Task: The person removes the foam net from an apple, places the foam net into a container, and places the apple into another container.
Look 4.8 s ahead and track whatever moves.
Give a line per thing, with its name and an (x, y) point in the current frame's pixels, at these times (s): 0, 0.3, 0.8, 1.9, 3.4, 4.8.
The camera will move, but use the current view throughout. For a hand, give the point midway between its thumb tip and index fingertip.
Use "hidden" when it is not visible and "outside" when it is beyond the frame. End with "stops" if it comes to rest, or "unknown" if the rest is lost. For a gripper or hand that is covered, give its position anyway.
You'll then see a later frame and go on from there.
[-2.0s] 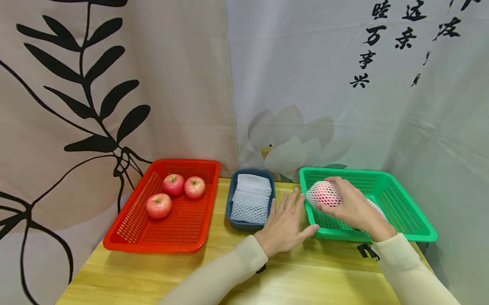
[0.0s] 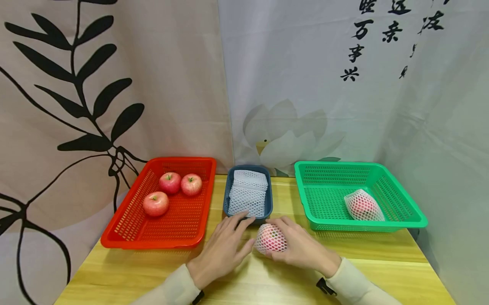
red apple: (272, 240) (271, 241) (271, 242) (272, 237) (275, 236) (264, 230)
white foam net: (270, 240) (270, 241) (270, 242) (272, 236) (281, 237) (274, 232)
left hand: (250, 228) (251, 232) (252, 236) (252, 231) (271, 234) (266, 227)
right hand: (261, 236) (261, 238) (261, 241) (266, 236) (271, 230) (277, 231)

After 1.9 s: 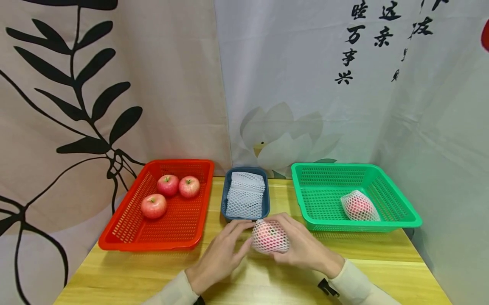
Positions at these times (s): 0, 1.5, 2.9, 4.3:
red apple: (270, 237) (272, 236) (262, 231) (246, 223)
white foam net: (270, 236) (278, 237) (271, 232) (277, 213)
left hand: (250, 231) (268, 234) (263, 227) (252, 224)
right hand: (263, 237) (269, 230) (274, 231) (281, 206)

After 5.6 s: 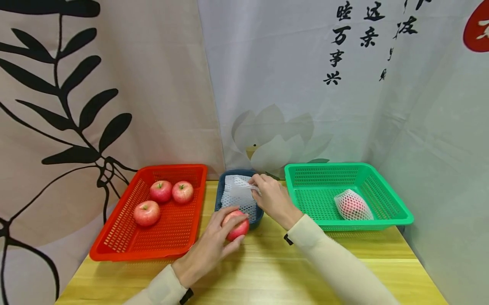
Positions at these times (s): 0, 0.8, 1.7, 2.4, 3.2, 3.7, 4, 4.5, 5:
red apple: (235, 225) (224, 218) (211, 206) (195, 201) (188, 195) (183, 193) (181, 193) (178, 195) (180, 199)
white foam net: (244, 189) (239, 203) (237, 205) (234, 206) (239, 206) stops
left hand: (242, 228) (232, 220) (217, 205) (200, 197) (193, 192) (189, 190) (185, 190) (182, 193) (183, 199)
right hand: (247, 188) (236, 211) (234, 221) (231, 217) (246, 210) (257, 207) (266, 203) (282, 196) (294, 191)

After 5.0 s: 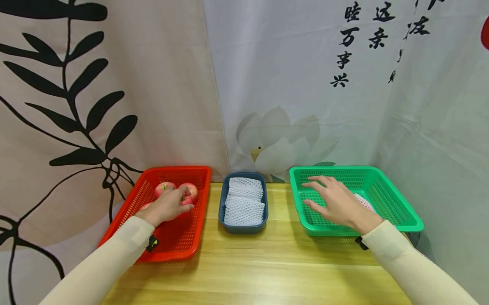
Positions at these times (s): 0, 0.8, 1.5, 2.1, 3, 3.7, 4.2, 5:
red apple: (183, 202) (183, 210) (181, 213) stops
left hand: (187, 201) (187, 202) (186, 197) (200, 192) (240, 202) (269, 206) (285, 208) (301, 207)
right hand: (299, 194) (310, 190) (314, 189) (318, 186) (328, 189) (332, 194) (335, 196) (339, 199)

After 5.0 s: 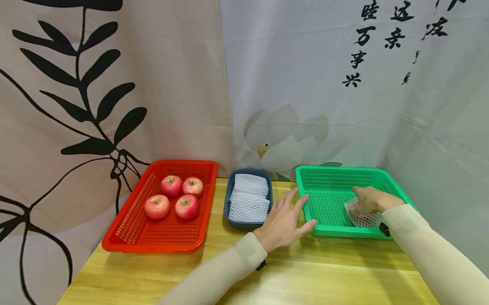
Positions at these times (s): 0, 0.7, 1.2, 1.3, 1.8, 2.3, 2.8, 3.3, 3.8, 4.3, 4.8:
red apple: (365, 216) (365, 214) (366, 215) (365, 214) (354, 206) (343, 197) (334, 194) (329, 196) (324, 194) (318, 196) (305, 206)
white foam net: (364, 217) (363, 215) (363, 216) (363, 215) (353, 211) (342, 200) (332, 194) (326, 196) (322, 194) (316, 196) (302, 206)
right hand: (345, 200) (346, 210) (347, 210) (347, 210) (339, 206) (331, 197) (324, 193) (319, 195) (317, 194) (310, 196) (296, 208)

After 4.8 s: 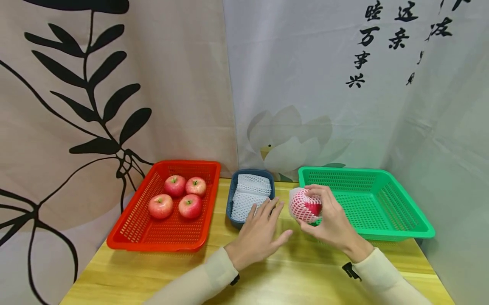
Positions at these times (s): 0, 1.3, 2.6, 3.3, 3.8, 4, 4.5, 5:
red apple: (307, 206) (275, 249) (276, 254) (278, 239) (277, 237) (276, 237) (270, 239) (265, 239)
white foam net: (304, 206) (271, 246) (273, 254) (277, 238) (276, 236) (278, 236) (281, 239) (279, 241)
left hand: (283, 215) (250, 223) (256, 233) (252, 227) (256, 231) (261, 232) (269, 236) (269, 237)
right hand: (299, 208) (267, 253) (266, 253) (269, 239) (269, 235) (269, 236) (267, 239) (268, 243)

